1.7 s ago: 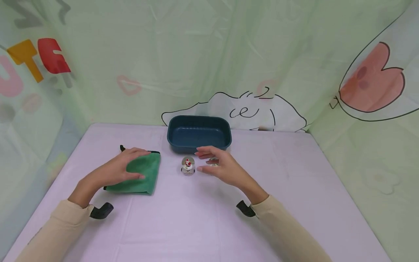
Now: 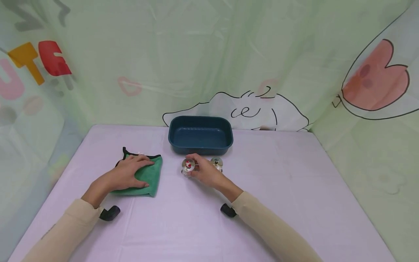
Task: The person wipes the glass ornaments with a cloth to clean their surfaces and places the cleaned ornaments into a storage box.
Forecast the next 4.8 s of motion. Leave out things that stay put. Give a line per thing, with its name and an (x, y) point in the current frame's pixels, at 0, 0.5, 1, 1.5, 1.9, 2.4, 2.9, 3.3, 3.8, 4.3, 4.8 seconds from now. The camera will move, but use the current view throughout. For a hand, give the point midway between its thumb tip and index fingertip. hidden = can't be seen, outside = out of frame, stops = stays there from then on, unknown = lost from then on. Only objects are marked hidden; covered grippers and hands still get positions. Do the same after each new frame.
green cloth with black trim: (138, 175) (139, 176) (139, 177) (140, 175) (142, 169) (157, 160) (174, 157) (180, 156) (179, 156) (181, 153) (182, 150)
snow globe with red figure: (189, 167) (188, 168) (187, 169) (195, 163) (201, 159) (201, 153) (200, 151) (200, 150) (197, 147) (196, 144) (194, 139)
left hand: (162, 173) (161, 176) (159, 176) (156, 169) (156, 159) (169, 150) (184, 147) (192, 146) (191, 145) (193, 145) (191, 141)
right hand: (197, 165) (196, 167) (195, 169) (202, 164) (207, 160) (209, 156) (208, 152) (206, 152) (206, 149) (207, 148) (209, 141)

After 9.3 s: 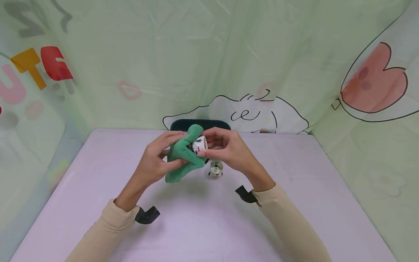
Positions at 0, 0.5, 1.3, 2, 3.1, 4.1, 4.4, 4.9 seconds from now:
left hand: (197, 150) (193, 145) (192, 143) (193, 146) (195, 148) (190, 143) stops

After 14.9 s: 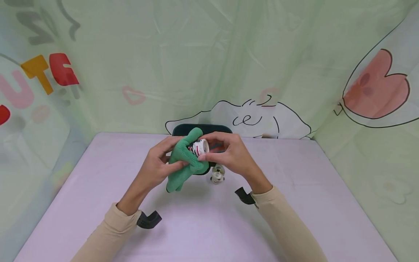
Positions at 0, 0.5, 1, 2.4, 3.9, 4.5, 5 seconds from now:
left hand: (197, 150) (196, 149) (192, 146) (195, 147) (192, 143) (192, 143) (193, 146)

